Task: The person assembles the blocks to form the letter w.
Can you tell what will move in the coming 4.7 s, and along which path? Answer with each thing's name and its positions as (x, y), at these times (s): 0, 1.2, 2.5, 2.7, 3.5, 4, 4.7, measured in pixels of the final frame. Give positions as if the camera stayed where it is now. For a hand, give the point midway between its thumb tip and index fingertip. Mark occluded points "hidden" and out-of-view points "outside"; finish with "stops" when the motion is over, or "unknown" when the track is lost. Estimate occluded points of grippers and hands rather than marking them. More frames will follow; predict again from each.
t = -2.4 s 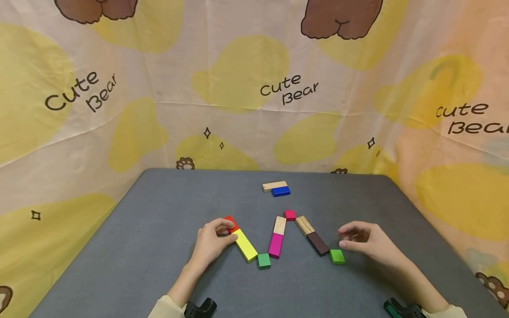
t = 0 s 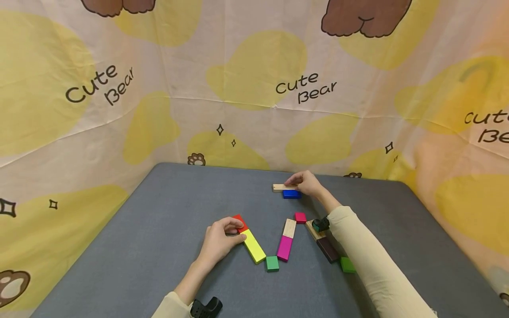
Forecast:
long natural wood block: (285, 187) (285, 187) (300, 191) (306, 195) (330, 216) (351, 232) (359, 242)
right hand: (290, 187) (291, 189) (306, 195) (311, 199) (338, 221) (358, 238) (365, 239)

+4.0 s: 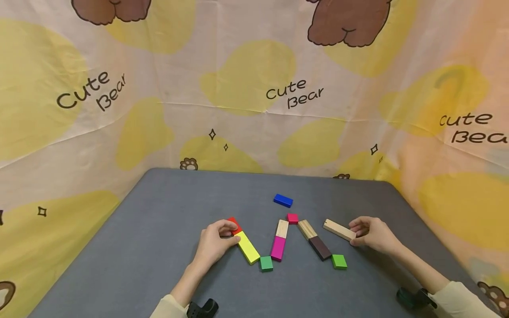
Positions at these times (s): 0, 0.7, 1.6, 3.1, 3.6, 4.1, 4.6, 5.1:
long natural wood block: (340, 231) (348, 239) (348, 240) (351, 242) (350, 242) (350, 243) (350, 243) (349, 248)
right hand: (347, 236) (353, 237) (344, 238) (349, 239) (348, 240) (348, 240) (349, 236) (342, 215)

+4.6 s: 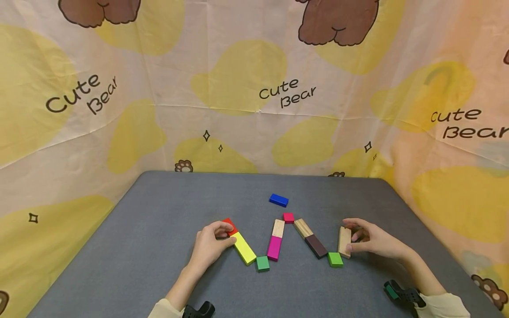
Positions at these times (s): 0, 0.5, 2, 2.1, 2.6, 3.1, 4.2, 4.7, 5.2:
blue rectangular block: (278, 201) (278, 201) (278, 200) (279, 201) (278, 202) (278, 202) (284, 203) (303, 191) (331, 202)
right hand: (343, 234) (337, 213) (284, 200) (284, 201) (284, 199) (277, 201) (281, 203) (300, 190) (329, 200)

